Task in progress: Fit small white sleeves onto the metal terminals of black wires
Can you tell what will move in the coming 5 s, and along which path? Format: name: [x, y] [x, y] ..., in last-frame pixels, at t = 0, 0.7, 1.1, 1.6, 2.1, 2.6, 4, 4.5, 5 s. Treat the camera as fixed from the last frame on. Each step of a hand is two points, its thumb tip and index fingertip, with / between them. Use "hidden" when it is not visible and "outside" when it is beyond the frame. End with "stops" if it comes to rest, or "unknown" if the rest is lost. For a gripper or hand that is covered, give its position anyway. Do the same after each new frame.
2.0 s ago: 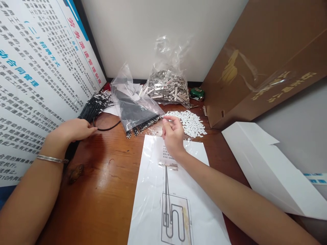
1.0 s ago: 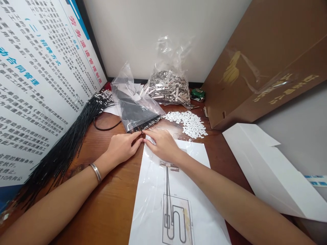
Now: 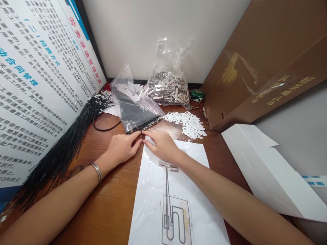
black wire with metal terminal: hidden hidden hidden hidden hidden hidden hidden [150, 144] [153, 150]
left hand: [140, 140]/[139, 134] [139, 139]/[140, 130] [138, 130]/[141, 132] [137, 129]/[136, 133] [137, 130]/[136, 134] [137, 132]/[136, 136] [144, 150]/[142, 153] [150, 157]/[148, 159] [142, 142]/[144, 128]

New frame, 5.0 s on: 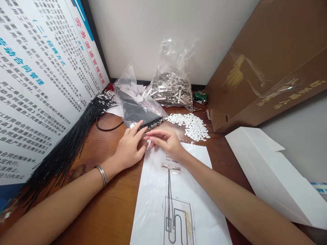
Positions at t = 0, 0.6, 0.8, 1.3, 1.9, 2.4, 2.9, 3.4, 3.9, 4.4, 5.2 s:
black wire with metal terminal: [156, 152] [161, 161] [160, 179] [134, 184] [132, 190] [128, 192] [122, 192] [121, 191] [110, 191] stops
left hand: [145, 143]/[147, 129] [159, 176]/[172, 157] [166, 198]/[189, 179] [149, 140]/[147, 130] [151, 142]/[150, 145] [150, 140]/[147, 145] [148, 137]/[145, 142] [149, 138]/[146, 143] [151, 140]/[147, 143] [150, 140]/[146, 143] [149, 138]/[147, 141]
right hand: [150, 137]/[147, 134] [166, 117]/[161, 122] [164, 118]/[160, 122] [149, 135]/[151, 145] [148, 138]/[146, 138] [149, 136]/[150, 138] [148, 139]/[148, 138] [148, 137]/[148, 139] [148, 138]/[147, 139] [149, 139]/[147, 139] [148, 136]/[148, 138]

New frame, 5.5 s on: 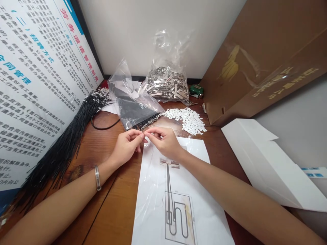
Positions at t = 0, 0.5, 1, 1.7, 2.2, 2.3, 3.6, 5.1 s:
small white sleeve: hidden hidden hidden [176, 118] [145, 131] stops
right hand: [146, 134]/[144, 136] [179, 116]/[176, 117] [178, 118]/[177, 120] [179, 119]/[178, 120] [148, 126]/[150, 128] [146, 129]/[147, 131] [147, 131]/[146, 130] [147, 133]/[146, 133]

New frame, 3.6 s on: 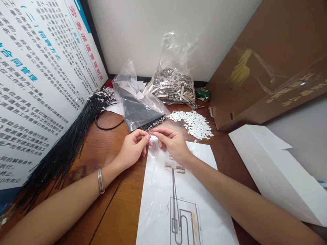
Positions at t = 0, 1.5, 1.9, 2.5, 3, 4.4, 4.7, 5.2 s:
right hand: [154, 133]/[152, 132] [153, 136]/[152, 135] [153, 136]/[152, 135] [151, 136]/[152, 136] [152, 135]/[155, 136] [151, 137]/[154, 138] stops

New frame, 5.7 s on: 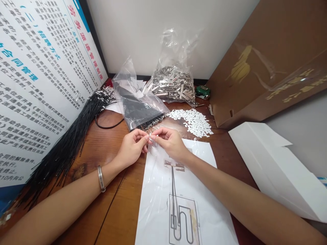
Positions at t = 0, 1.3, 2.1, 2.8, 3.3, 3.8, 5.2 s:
black wire with metal terminal: [119, 188] [121, 187] [129, 187] [130, 187] [134, 185] [93, 149] hidden
left hand: [153, 135]/[148, 139] [151, 135]/[149, 139] [151, 134]/[150, 138] [151, 136]/[149, 138] [158, 148]/[157, 143] [109, 105]/[109, 103] [137, 134]/[134, 130]
right hand: [149, 136]/[152, 137] [150, 135]/[152, 135] [150, 135]/[151, 135] [150, 135]/[152, 134] [173, 118]/[176, 120] [168, 118]/[173, 116] [162, 123]/[163, 126]

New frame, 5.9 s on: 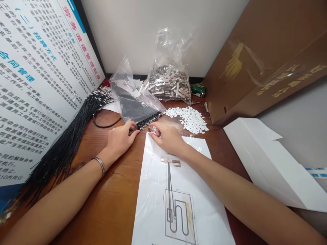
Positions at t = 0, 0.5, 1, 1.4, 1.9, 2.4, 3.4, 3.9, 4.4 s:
left hand: [138, 130]/[134, 126] [141, 133]/[135, 126] [140, 134]/[137, 127] [135, 131]/[135, 127] [135, 130]/[136, 129] [135, 130]/[136, 129] [135, 129]/[137, 124] [134, 126]/[135, 125] [133, 125]/[134, 123]
right hand: [151, 133]/[148, 128] [151, 132]/[146, 125] [149, 133]/[144, 128] [151, 135]/[141, 131] [149, 135]/[140, 129] [147, 136]/[140, 130] [147, 136]/[139, 129] [144, 138]/[143, 125] [138, 134]/[141, 118]

